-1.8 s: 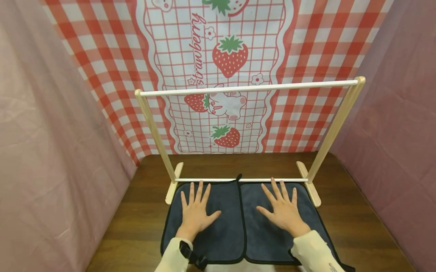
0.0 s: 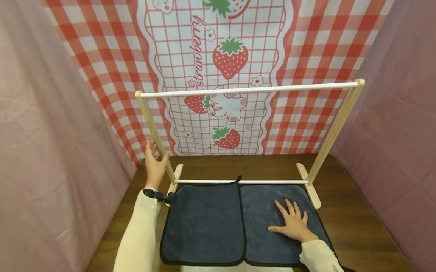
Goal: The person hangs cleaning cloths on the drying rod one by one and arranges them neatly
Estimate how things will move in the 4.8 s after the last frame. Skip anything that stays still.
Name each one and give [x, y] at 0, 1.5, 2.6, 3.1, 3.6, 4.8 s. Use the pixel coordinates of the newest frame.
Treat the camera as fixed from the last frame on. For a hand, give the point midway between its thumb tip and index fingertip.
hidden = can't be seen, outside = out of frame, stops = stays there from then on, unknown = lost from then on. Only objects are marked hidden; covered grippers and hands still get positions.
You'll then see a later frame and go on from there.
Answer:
dark gray cleaning cloth: [283, 223] [280, 215] [279, 207] [279, 193] [283, 174] [289, 131]
right hand: [276, 214] [280, 206] [278, 200] [279, 189] [282, 173] [292, 132]

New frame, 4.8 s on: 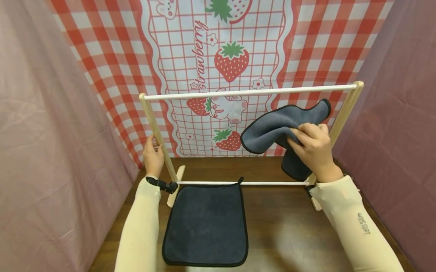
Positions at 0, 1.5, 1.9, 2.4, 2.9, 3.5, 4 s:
dark gray cleaning cloth: [289, 132] [296, 78] [296, 82] [293, 94] [291, 106] stops
left hand: [163, 140] [163, 140] [163, 140] [163, 140] [163, 140] [162, 141] [190, 120]
right hand: [292, 133] [301, 65] [297, 69] [296, 80] [295, 87] [294, 87] [297, 86]

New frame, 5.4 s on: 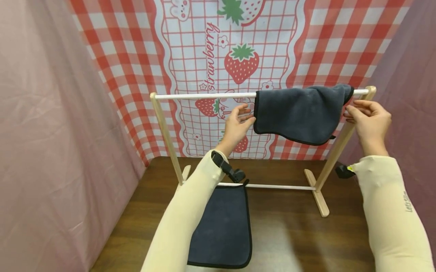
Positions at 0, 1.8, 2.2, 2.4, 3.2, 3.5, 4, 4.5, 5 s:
dark gray cleaning cloth: [302, 113] [313, 113] [310, 115] stops
left hand: [256, 112] [259, 115] [256, 118] [255, 120] [258, 120] [259, 119] [254, 114] [234, 116] [204, 126]
right hand: [352, 103] [375, 92] [372, 98] [370, 98] [368, 99] [369, 98] [369, 96] [350, 102] [321, 124]

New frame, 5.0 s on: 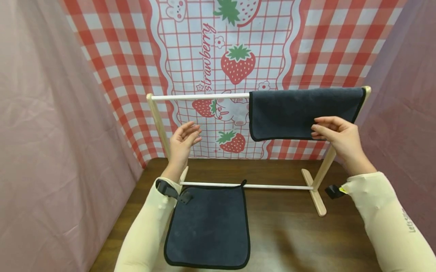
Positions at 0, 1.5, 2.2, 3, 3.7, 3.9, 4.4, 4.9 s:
left hand: [201, 127] [166, 141] [166, 135] stops
right hand: [317, 123] [239, 221] [218, 225] [213, 224] [217, 221] [218, 221] stops

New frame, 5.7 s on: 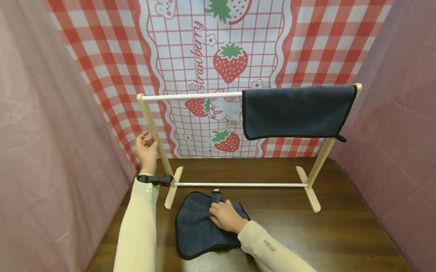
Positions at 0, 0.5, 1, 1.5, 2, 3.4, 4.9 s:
dark gray cleaning cloth: [209, 220] [209, 209] [211, 194] [212, 179] [210, 163] [198, 94] [206, 103]
right hand: [215, 216] [213, 205] [214, 193] [214, 180] [212, 162] [196, 89] [208, 87]

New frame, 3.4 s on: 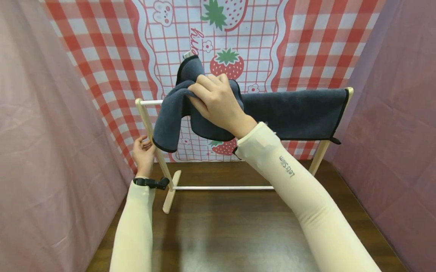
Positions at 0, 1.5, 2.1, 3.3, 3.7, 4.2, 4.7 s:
dark gray cleaning cloth: [195, 98] [203, 107] [203, 111] stops
left hand: [157, 139] [157, 140] [156, 141] [168, 124] [167, 122] [166, 120] [165, 112]
right hand: [193, 93] [205, 91] [204, 98] [208, 99] [214, 94] [238, 87] [252, 96]

